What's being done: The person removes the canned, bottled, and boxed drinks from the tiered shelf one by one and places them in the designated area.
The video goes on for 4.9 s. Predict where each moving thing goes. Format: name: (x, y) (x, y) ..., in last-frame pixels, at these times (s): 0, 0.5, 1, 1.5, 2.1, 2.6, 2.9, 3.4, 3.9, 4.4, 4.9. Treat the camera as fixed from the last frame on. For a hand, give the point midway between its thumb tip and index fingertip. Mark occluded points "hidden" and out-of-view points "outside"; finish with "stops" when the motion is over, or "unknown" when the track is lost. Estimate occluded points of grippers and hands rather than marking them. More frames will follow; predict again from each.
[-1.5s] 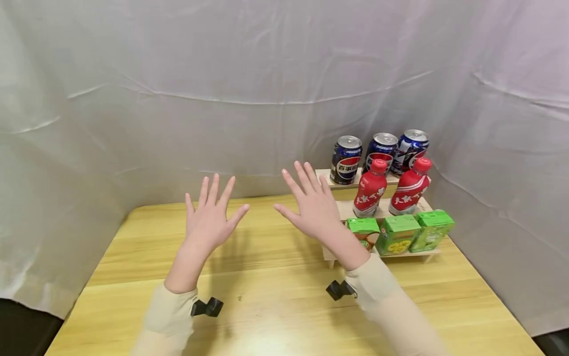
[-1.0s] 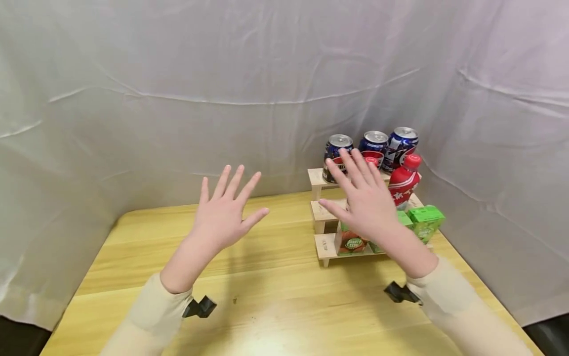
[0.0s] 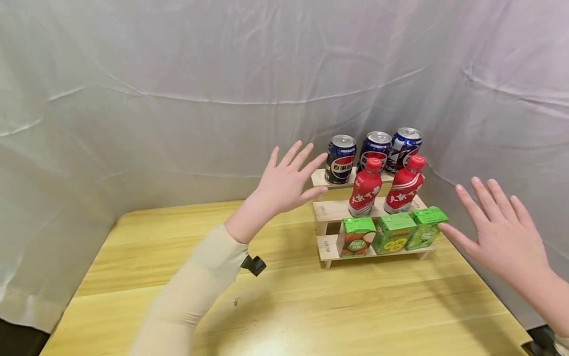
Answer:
blue Pepsi can: (340, 159) (340, 159) (340, 159) (340, 159) (340, 159) (342, 158) (342, 159) (333, 160) (309, 163) (289, 171) (249, 192)
left hand: (327, 171) (330, 144) (330, 142) (329, 148) (338, 152) (342, 154) (342, 155) (334, 155) (310, 159) (290, 167) (251, 188)
right hand: (451, 208) (447, 244) (435, 258) (431, 260) (430, 261) unknown

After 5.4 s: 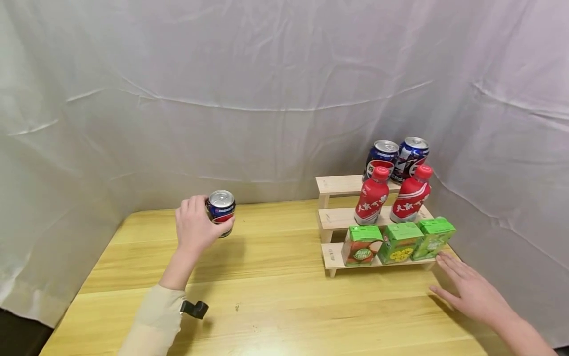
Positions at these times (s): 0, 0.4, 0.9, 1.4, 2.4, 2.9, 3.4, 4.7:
blue Pepsi can: (222, 213) (206, 218) (189, 220) stops
left hand: (223, 209) (207, 214) (191, 217) (189, 220) (183, 216) (175, 215) (180, 208) (290, 168)

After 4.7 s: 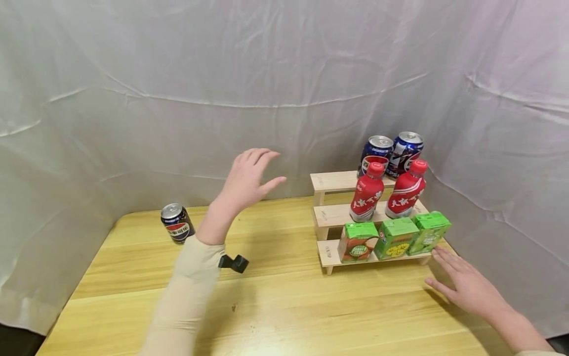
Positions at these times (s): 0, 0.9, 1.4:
left hand: (284, 166) (355, 148) (369, 145)

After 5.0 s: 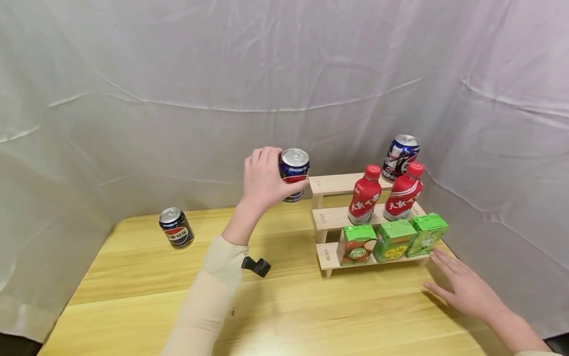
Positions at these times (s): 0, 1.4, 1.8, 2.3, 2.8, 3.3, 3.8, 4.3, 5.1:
blue Pepsi can: (293, 175) (234, 212) (228, 220) (223, 222) (222, 222) (220, 221) stops
left hand: (296, 167) (233, 208) (227, 215) (221, 219) (222, 218) (220, 218) (217, 216) (216, 215) (233, 196)

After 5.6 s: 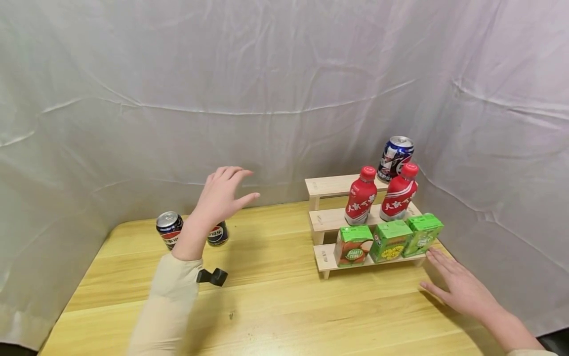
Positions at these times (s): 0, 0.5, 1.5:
left hand: (257, 185) (288, 167) (368, 133)

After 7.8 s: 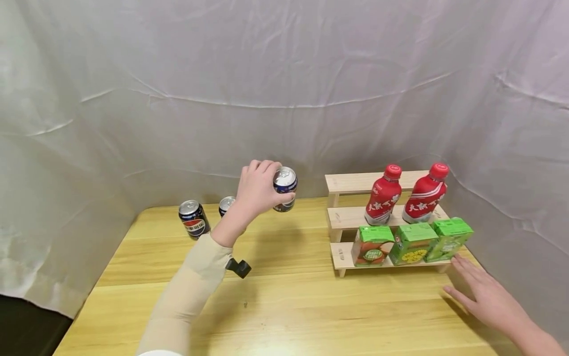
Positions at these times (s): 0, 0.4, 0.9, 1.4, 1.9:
blue Pepsi can: (284, 189) (279, 202) (271, 210) (270, 216) (269, 216)
left hand: (289, 183) (284, 196) (277, 205) (275, 211) (273, 210)

